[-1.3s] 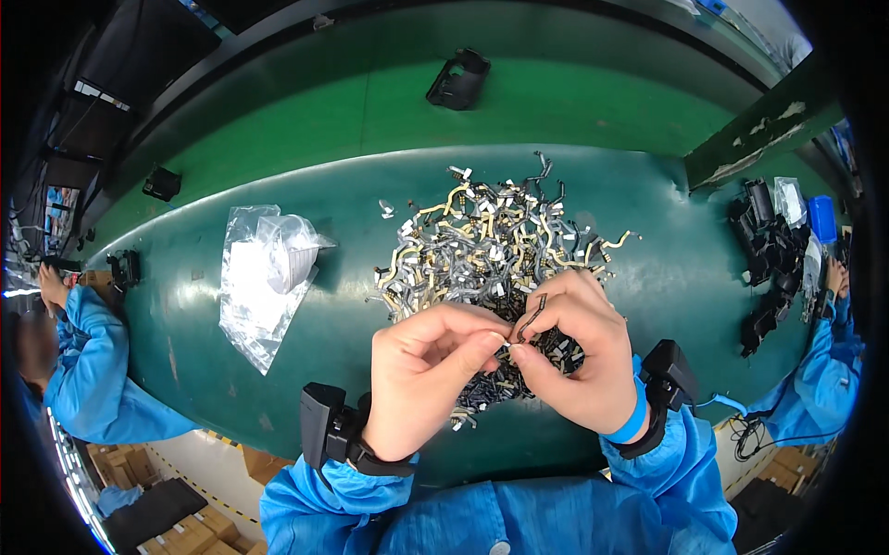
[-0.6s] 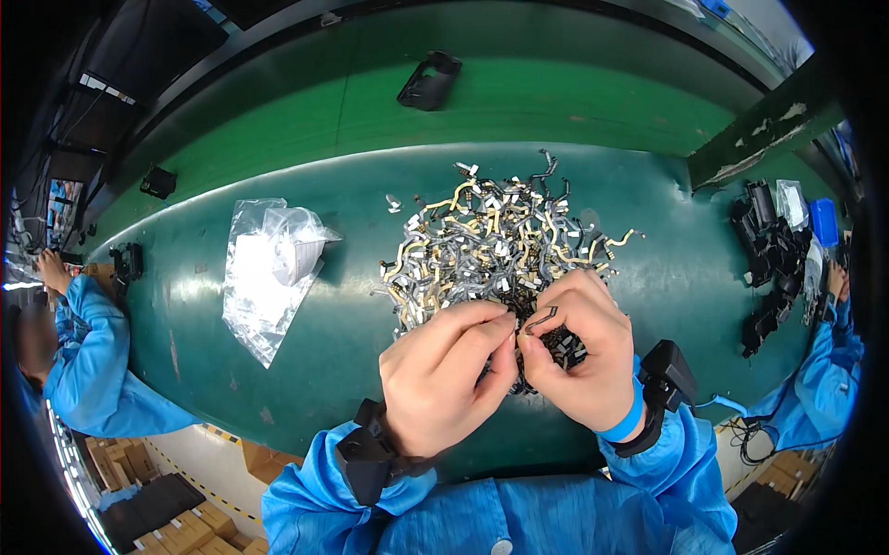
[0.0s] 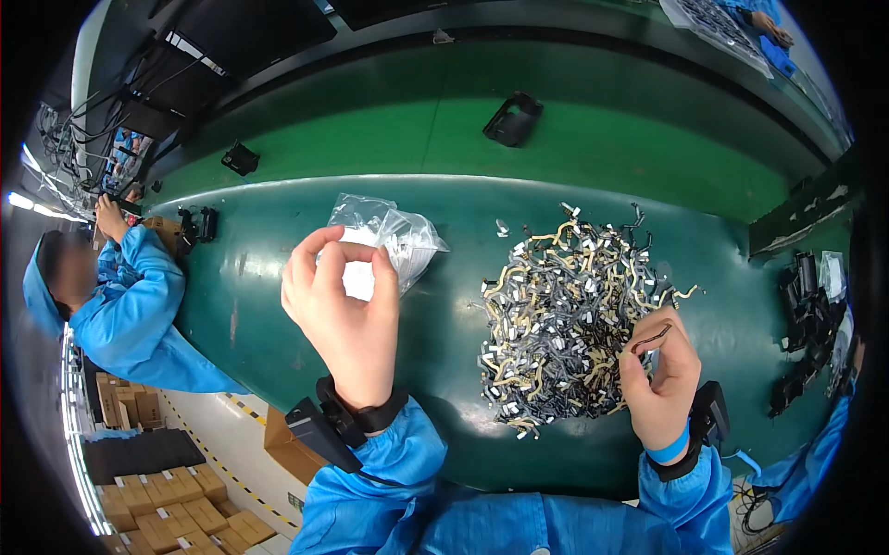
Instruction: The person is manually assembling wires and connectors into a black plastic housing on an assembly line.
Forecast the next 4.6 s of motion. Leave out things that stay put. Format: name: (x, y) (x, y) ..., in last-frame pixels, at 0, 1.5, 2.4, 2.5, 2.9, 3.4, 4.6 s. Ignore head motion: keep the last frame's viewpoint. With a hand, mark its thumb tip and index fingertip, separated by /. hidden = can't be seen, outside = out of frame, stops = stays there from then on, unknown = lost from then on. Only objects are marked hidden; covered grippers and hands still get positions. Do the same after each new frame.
black plastic housing: (788, 390) (788, 390) (773, 388) (770, 386) (696, 393) (596, 368) (637, 344)
thin black and gold flex cable: (650, 339) (581, 375) (507, 335) (506, 333) (559, 257) hidden (625, 290)
left hand: (375, 257)/(365, 259) (559, 389)/(580, 384) (503, 333)/(500, 334) (500, 332)/(497, 330) (573, 379)/(536, 271) (541, 399)/(494, 303) (535, 383)/(603, 309)
right hand: (625, 360)/(641, 356) (587, 373)/(574, 384) (756, 395)/(789, 390) (751, 394)/(786, 385) (684, 431)/(713, 364) (638, 336)/(633, 288) (586, 389)/(677, 316)

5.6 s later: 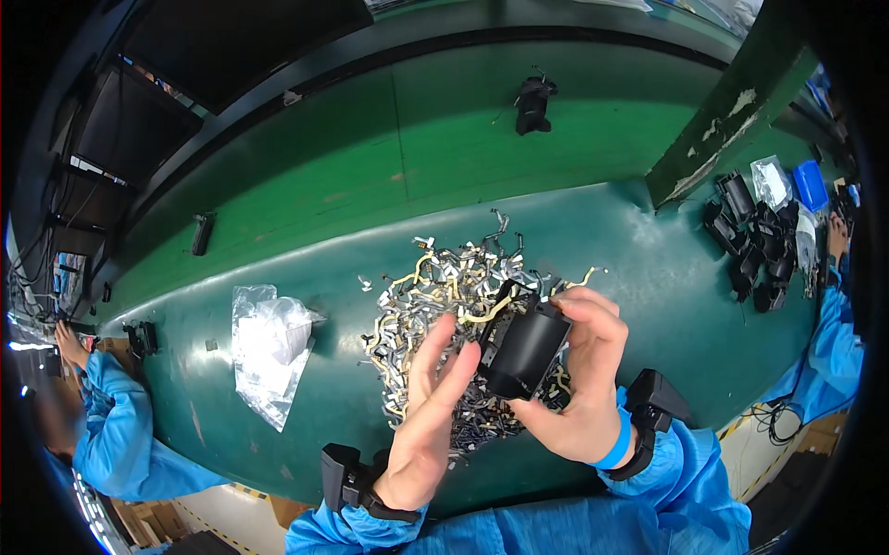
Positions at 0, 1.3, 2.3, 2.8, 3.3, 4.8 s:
black plastic housing: (524, 351) (490, 373) (475, 394) (499, 401) (484, 405) (471, 388)
thin black and gold flex cable: (485, 315) (489, 334) (516, 391) (504, 378) (498, 377) hidden
left hand: (419, 462)/(472, 342) (426, 434)/(470, 355) (498, 417)/(477, 391) (500, 447)/(468, 377) (491, 448)/(468, 372) (469, 406)/(453, 410)
right hand: (516, 393)/(563, 301) (498, 416)/(509, 329) (536, 390)/(536, 375) (542, 381)/(534, 359) (541, 388)/(526, 370) (497, 421)/(487, 406)

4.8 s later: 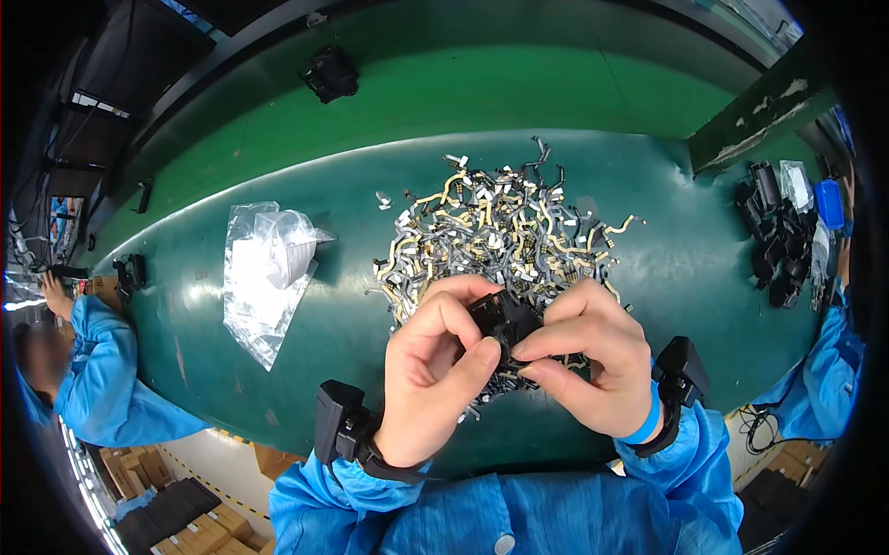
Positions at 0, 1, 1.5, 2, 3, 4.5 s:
black plastic housing: (503, 327) (529, 347) (498, 343) (487, 348) (477, 375) (470, 61)
left hand: (499, 349)/(480, 353) (500, 357)/(487, 352) (454, 327)/(463, 325) (481, 330)/(478, 326) (466, 335)/(459, 316) (427, 293)/(408, 243)
right hand: (526, 371)/(522, 350) (550, 338)/(565, 329) (538, 363)/(561, 302) (499, 371)/(502, 312) (501, 395)/(500, 319) (574, 101)/(603, 45)

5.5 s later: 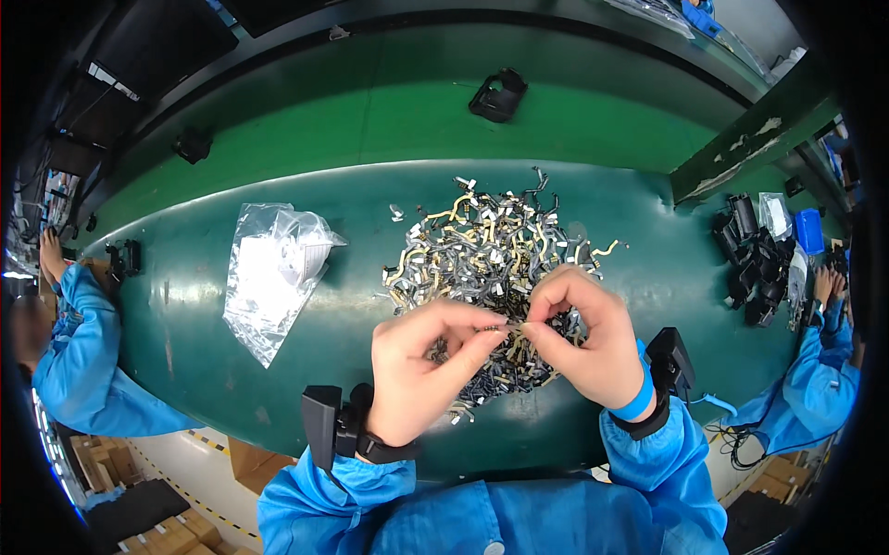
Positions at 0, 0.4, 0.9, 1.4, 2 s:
thin black and gold flex cable: (515, 326) (534, 318) (546, 320) (556, 319) (587, 299)
left hand: (491, 338)/(493, 318) (484, 354)/(513, 335) (500, 344)/(510, 329) (483, 318)/(489, 311) (269, 248)/(261, 243)
right hand: (531, 321)/(543, 312) (524, 353)/(533, 353) (528, 346)/(537, 338) (539, 331)/(543, 324) (561, 320)/(564, 317)

